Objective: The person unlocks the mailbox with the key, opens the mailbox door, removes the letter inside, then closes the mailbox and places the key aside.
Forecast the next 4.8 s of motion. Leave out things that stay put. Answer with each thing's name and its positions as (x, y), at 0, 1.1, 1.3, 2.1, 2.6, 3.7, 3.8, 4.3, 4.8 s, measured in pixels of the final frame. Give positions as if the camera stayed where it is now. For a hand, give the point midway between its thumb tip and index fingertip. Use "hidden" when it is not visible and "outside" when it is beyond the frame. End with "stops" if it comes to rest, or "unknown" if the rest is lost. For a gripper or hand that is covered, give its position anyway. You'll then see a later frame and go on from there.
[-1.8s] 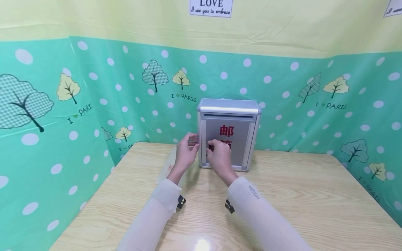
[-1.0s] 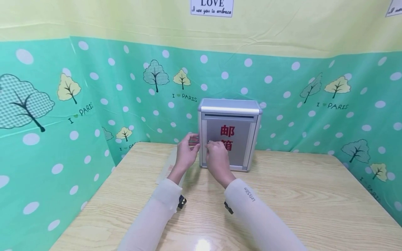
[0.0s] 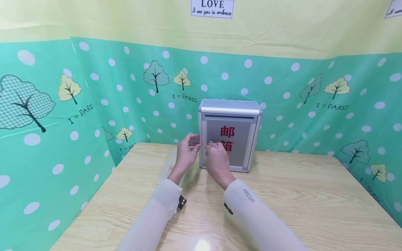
bunch of black-headed keys: (209, 146) (210, 147) (210, 148) (209, 149) (213, 155) (215, 172) (215, 173) (216, 177) (217, 177)
right hand: (204, 150) (205, 152) (205, 153) (205, 150) (206, 154) (211, 165) (211, 166) (212, 170) (214, 169)

